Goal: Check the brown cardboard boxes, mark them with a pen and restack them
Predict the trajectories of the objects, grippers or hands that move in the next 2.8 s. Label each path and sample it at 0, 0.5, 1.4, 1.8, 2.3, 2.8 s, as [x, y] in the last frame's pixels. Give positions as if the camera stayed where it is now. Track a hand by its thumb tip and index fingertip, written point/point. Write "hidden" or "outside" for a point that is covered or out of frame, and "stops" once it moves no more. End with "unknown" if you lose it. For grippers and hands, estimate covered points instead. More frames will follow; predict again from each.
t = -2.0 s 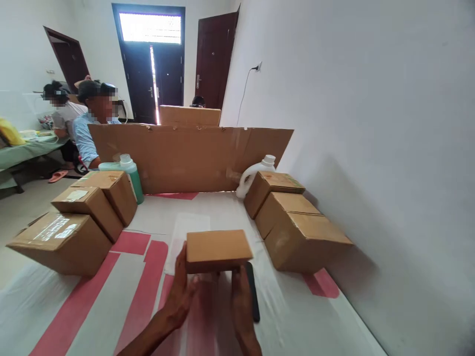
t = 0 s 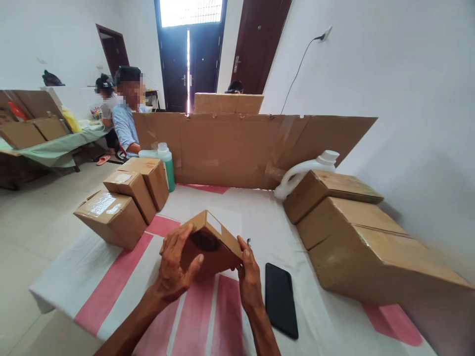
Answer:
flat cardboard box with round black mark: [208, 246] [197, 252] [214, 287] [215, 283] [217, 285] [221, 283]
pen: [249, 242] [249, 242] [249, 242] [251, 252] [228, 236] [253, 245]
left hand: [197, 253]/[192, 226] [184, 237]/[183, 217] [205, 271]/[195, 242] [205, 265]/[195, 238] [210, 266]/[202, 239] [209, 264]/[200, 239]
right hand: [246, 250]/[239, 237] [218, 241]/[220, 229] [248, 256]/[248, 256] [250, 256]/[252, 261] [230, 247]/[229, 251] [248, 243]/[251, 246]

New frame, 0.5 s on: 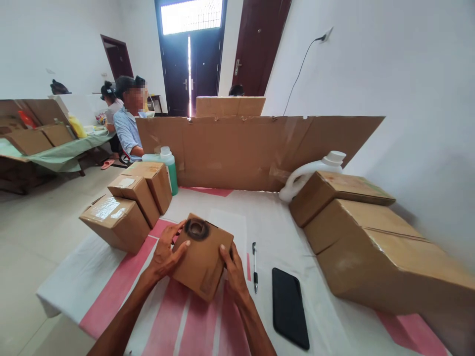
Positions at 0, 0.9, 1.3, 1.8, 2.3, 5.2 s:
flat cardboard box with round black mark: [200, 256] [218, 293] [220, 289] [221, 291] [225, 289] [229, 281]
pen: [255, 266] [255, 266] [257, 258] [230, 239] [258, 249] [260, 249]
black smartphone: [289, 308] [289, 308] [289, 308] [289, 308] [289, 308] [235, 253]
left hand: [188, 241]/[186, 221] [210, 276]/[199, 246] [209, 270]/[199, 242] [215, 272]/[205, 243] [213, 269]/[204, 243] [222, 257]/[213, 233]
right hand: [222, 245]/[224, 233] [254, 261]/[253, 261] [255, 260]/[258, 266] [235, 251]/[233, 256] [252, 247]/[256, 250] [245, 245]/[226, 242]

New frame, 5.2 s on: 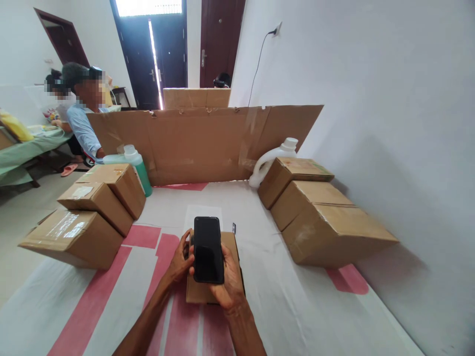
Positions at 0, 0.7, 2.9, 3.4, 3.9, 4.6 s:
flat cardboard box with round black mark: [208, 277] [214, 267] [53, 276] hidden hidden [48, 277]
long cardboard box with scribbled corner: [335, 235] [335, 235] [335, 235] [335, 235] [340, 242] [190, 243]
black smartphone: [209, 250] [264, 281] stops
left hand: [198, 255]/[190, 231] [200, 251]/[190, 230] [39, 290]/[30, 284] unknown
right hand: [217, 240]/[199, 241] [268, 269]/[264, 278] [85, 332]/[87, 289] [430, 275]/[419, 266] [390, 277]/[361, 255] [212, 242]/[205, 231]

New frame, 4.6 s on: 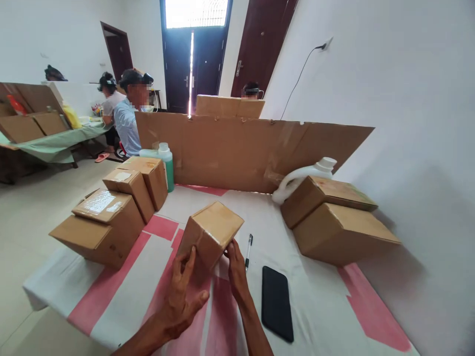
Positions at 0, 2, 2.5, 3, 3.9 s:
long cardboard box with scribbled corner: [210, 240] [163, 261] [186, 233] [205, 251] [208, 281]
right hand: [232, 244]/[224, 233] [140, 320]/[134, 297] [208, 246]/[211, 223] [226, 244]/[227, 235] [232, 264]/[225, 260]

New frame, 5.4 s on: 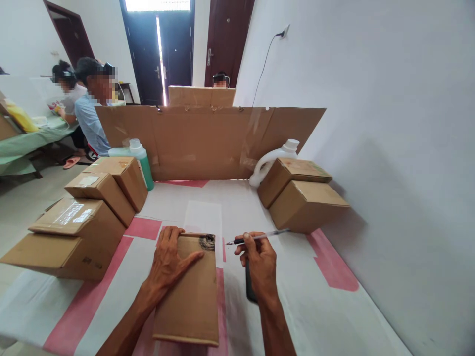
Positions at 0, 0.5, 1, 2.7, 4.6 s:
long cardboard box with scribbled corner: [189, 290] [188, 287] [187, 287] [184, 292] [171, 271]
pen: [257, 236] [231, 250] [230, 254] stops
black smartphone: [251, 282] [251, 282] [256, 270] [260, 287] [246, 279]
left hand: [198, 250]/[186, 236] [202, 248]/[191, 237] [201, 248]/[191, 237] [192, 245]/[187, 237] [105, 281]/[131, 253]
right hand: [241, 234]/[241, 242] [237, 258]/[241, 260] [251, 271]/[259, 274] [268, 276]/[259, 292] [176, 235]/[171, 246]

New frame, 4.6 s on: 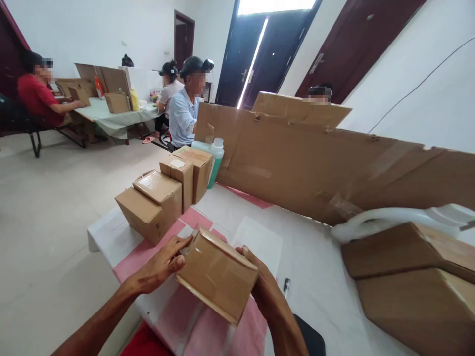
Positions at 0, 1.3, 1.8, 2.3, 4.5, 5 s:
long cardboard box with scribbled corner: [217, 275] hidden [132, 261] stops
small cardboard box: [419, 311] [419, 311] [419, 311] [419, 311] hidden [241, 230]

